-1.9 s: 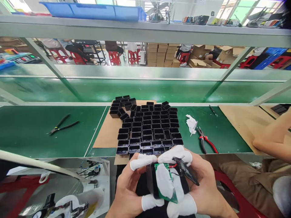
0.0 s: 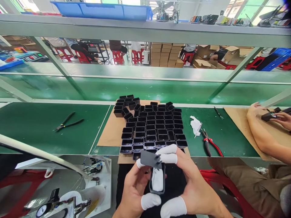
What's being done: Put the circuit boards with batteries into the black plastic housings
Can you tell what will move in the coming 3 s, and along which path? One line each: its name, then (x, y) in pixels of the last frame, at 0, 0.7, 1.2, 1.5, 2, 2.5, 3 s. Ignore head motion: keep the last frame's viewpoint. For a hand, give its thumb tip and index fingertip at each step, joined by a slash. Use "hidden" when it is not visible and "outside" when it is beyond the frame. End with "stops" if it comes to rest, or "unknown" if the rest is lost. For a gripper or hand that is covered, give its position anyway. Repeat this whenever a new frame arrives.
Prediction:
black plastic charger housing: (157, 180) (155, 167) (156, 163) (158, 166) (156, 170) stops
left hand: (157, 206)/(147, 161) (145, 159)/(144, 156) (151, 164)/(147, 155) (161, 178)/(150, 164) (159, 180)/(146, 168) (160, 180)/(145, 166) (152, 172)/(146, 159)
right hand: outside/(157, 162) (162, 181)/(164, 155) (161, 166)/(160, 152) (162, 157)/(157, 153) (157, 160)/(154, 158) (156, 164)/(154, 159) (164, 177)/(159, 155)

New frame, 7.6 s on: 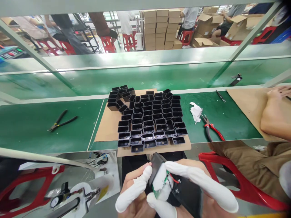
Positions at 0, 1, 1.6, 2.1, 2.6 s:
black plastic charger housing: (156, 171) (157, 167) (152, 161) (149, 158) (151, 151)
left hand: (149, 186)/(145, 176) (151, 175)/(145, 157) (155, 170)/(144, 156) (151, 162)/(144, 157) (142, 156)/(143, 156)
right hand: (163, 199)/(169, 167) (166, 182)/(170, 145) (158, 159)/(157, 141) (152, 147)/(149, 142) (154, 136)/(150, 140)

